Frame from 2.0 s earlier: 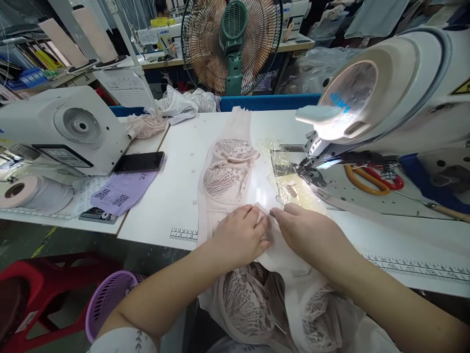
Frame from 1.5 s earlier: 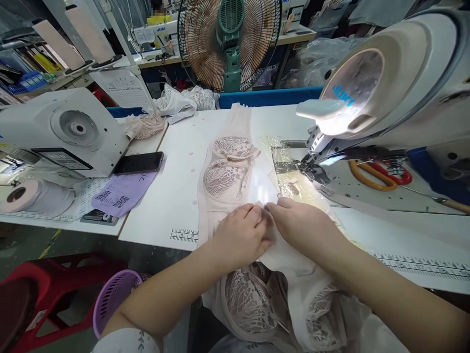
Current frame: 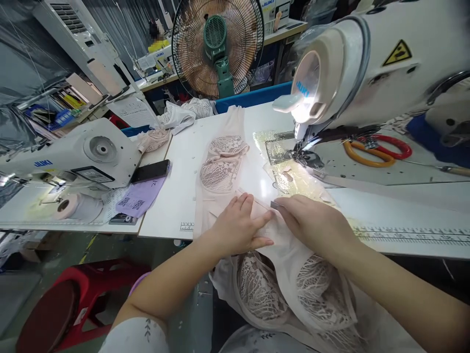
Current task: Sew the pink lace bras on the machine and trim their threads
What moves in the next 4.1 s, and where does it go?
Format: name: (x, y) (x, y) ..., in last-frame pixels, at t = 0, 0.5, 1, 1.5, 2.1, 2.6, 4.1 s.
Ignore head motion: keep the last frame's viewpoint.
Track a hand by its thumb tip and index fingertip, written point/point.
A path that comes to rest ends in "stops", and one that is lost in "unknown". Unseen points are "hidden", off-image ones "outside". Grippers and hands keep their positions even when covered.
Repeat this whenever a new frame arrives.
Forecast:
small flat grey metal blade: (274, 205) (258, 199) (278, 207) (258, 198) (259, 200) (278, 209) (300, 215)
left hand: (273, 246)/(271, 211) (273, 255)/(269, 217) (275, 254)/(274, 215) (275, 255)/(274, 214) (275, 256)/(274, 215) (274, 253)/(275, 214) (272, 249)/(273, 214)
right hand: (283, 208)/(277, 208) (269, 207)/(270, 212) (289, 211)/(282, 215) (272, 209)/(270, 211) (272, 208)/(270, 212) (292, 214)/(282, 212) (320, 223)/(303, 223)

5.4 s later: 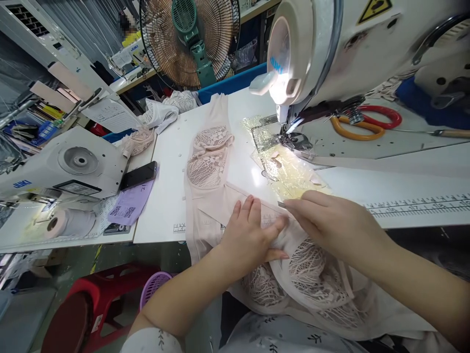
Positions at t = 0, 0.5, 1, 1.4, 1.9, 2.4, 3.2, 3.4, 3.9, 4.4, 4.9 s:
pink lace bra: (297, 253) (302, 256) (303, 258) (305, 256) (305, 255) (304, 255) (310, 261) stops
small flat grey metal blade: (281, 204) (296, 214) (283, 210) (307, 218) (295, 214) (297, 213) (306, 219) (313, 223) (310, 223) (312, 219) (314, 221)
left hand: (291, 266)/(285, 215) (291, 264)/(286, 215) (291, 268)/(291, 222) (288, 265)/(292, 220) (288, 264)/(291, 219) (287, 264)/(292, 220) (296, 247)/(306, 228) (294, 247)/(307, 228) (303, 251)/(307, 227) (298, 250)/(308, 228) (297, 249)/(308, 228)
right hand: (297, 209)/(292, 214) (315, 219)/(309, 227) (297, 214)/(288, 216) (326, 225)/(321, 237) (310, 218)/(299, 220) (317, 221)/(313, 232) (319, 223)/(311, 225) (336, 231)/(327, 237) (330, 228)/(319, 232) (330, 227)/(320, 230) (341, 230)/(335, 240)

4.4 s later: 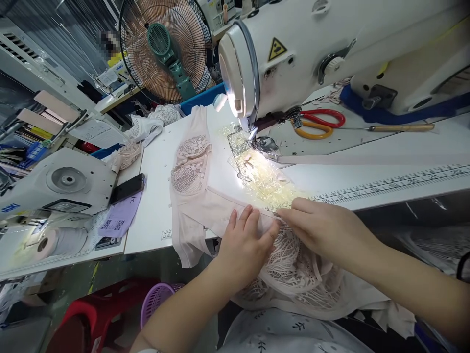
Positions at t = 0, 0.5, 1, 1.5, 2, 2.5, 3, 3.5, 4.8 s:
pink lace bra: (281, 251) (281, 251) (281, 250) (266, 234) (270, 237) (273, 234) (276, 236) (280, 232) (285, 236)
small flat grey metal blade: (278, 213) (279, 214) (286, 215) (277, 205) (257, 201) (269, 202) (261, 201) (280, 199) (274, 203)
left hand: (270, 242)/(276, 221) (269, 241)/(276, 222) (270, 242)/(277, 221) (245, 224)/(252, 205) (265, 228)/(264, 207) (270, 235)/(265, 208) (269, 235)/(265, 208) (278, 234)/(267, 210) (299, 245)/(281, 209)
right hand: (290, 218)/(285, 222) (299, 220)/(296, 229) (310, 221)/(310, 234) (282, 207)/(287, 217) (265, 201)/(266, 207) (290, 204)/(289, 215) (274, 199)/(273, 210) (288, 200)/(289, 208) (286, 205)/(288, 214)

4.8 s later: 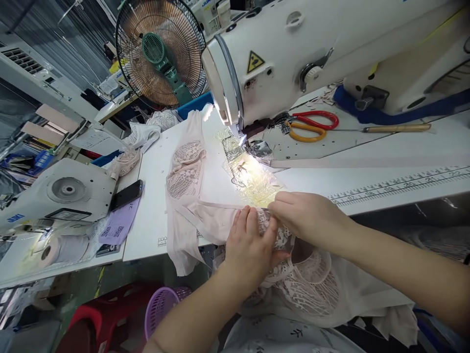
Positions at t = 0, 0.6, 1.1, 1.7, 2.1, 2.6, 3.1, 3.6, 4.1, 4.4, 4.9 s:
pink lace bra: (279, 243) (286, 240) (286, 243) (288, 244) (290, 241) (290, 241) (290, 242) (290, 240) (288, 241) (289, 240) (285, 240)
small flat grey metal blade: (267, 209) (297, 211) (286, 211) (296, 212) (323, 220) (313, 218) (312, 217) (319, 213) (293, 214) (297, 215) (284, 203)
left hand: (293, 253)/(275, 216) (306, 255)/(283, 218) (311, 260)/(295, 219) (299, 257)/(300, 218) (297, 255)/(300, 219) (296, 253)/(300, 219) (295, 253)/(300, 218) (300, 262)/(300, 221) (298, 263)/(297, 221) (299, 261)/(299, 222) (298, 266)/(298, 229)
right hand: (279, 211)/(281, 220) (308, 214)/(307, 223) (300, 214)/(303, 225) (312, 214)/(315, 227) (336, 222)/(339, 234) (329, 223)/(331, 238) (325, 219)/(324, 232) (333, 215)/(320, 208) (302, 215)/(302, 222) (311, 217)/(313, 229) (290, 214)/(293, 220)

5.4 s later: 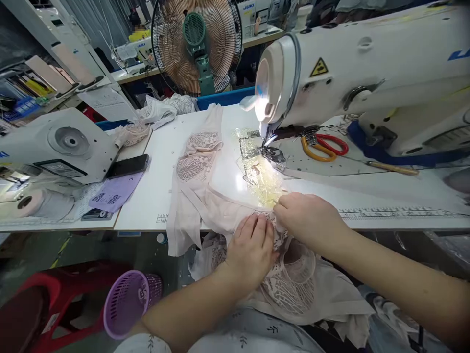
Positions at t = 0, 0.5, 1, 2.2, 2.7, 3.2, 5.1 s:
pink lace bra: (276, 239) (278, 235) (268, 240) (265, 248) (262, 239) (272, 245) (298, 288)
small flat grey metal blade: (283, 197) (269, 191) (255, 202) hidden hidden (382, 174) (378, 185)
left hand: (278, 249)/(271, 223) (280, 254)/(275, 227) (259, 232)/(258, 215) (248, 227)/(245, 213) (245, 212)/(237, 188) (240, 242)/(258, 232) unknown
right hand: (290, 212)/(289, 222) (277, 197)/(286, 205) (272, 204)/(277, 216) unknown

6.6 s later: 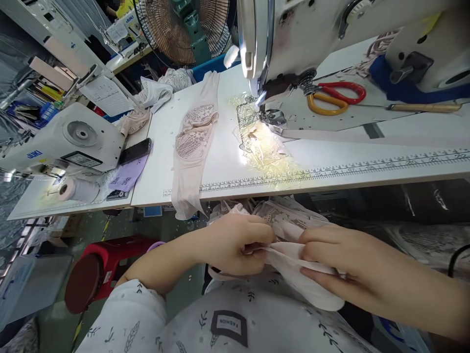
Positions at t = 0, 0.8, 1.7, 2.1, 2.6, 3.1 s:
pink lace bra: (290, 260) (297, 279) (250, 272) (247, 272) (245, 272) (263, 251)
left hand: (260, 256)/(258, 258) (251, 266)/(253, 271) (225, 255)/(227, 250) (219, 255)/(219, 251) (207, 256)/(212, 261) unknown
right hand: (304, 262)/(312, 277) (311, 296)/(321, 286) (267, 288)/(277, 287) (288, 279)/(288, 285) (293, 267)/(298, 274) (326, 247)/(332, 249)

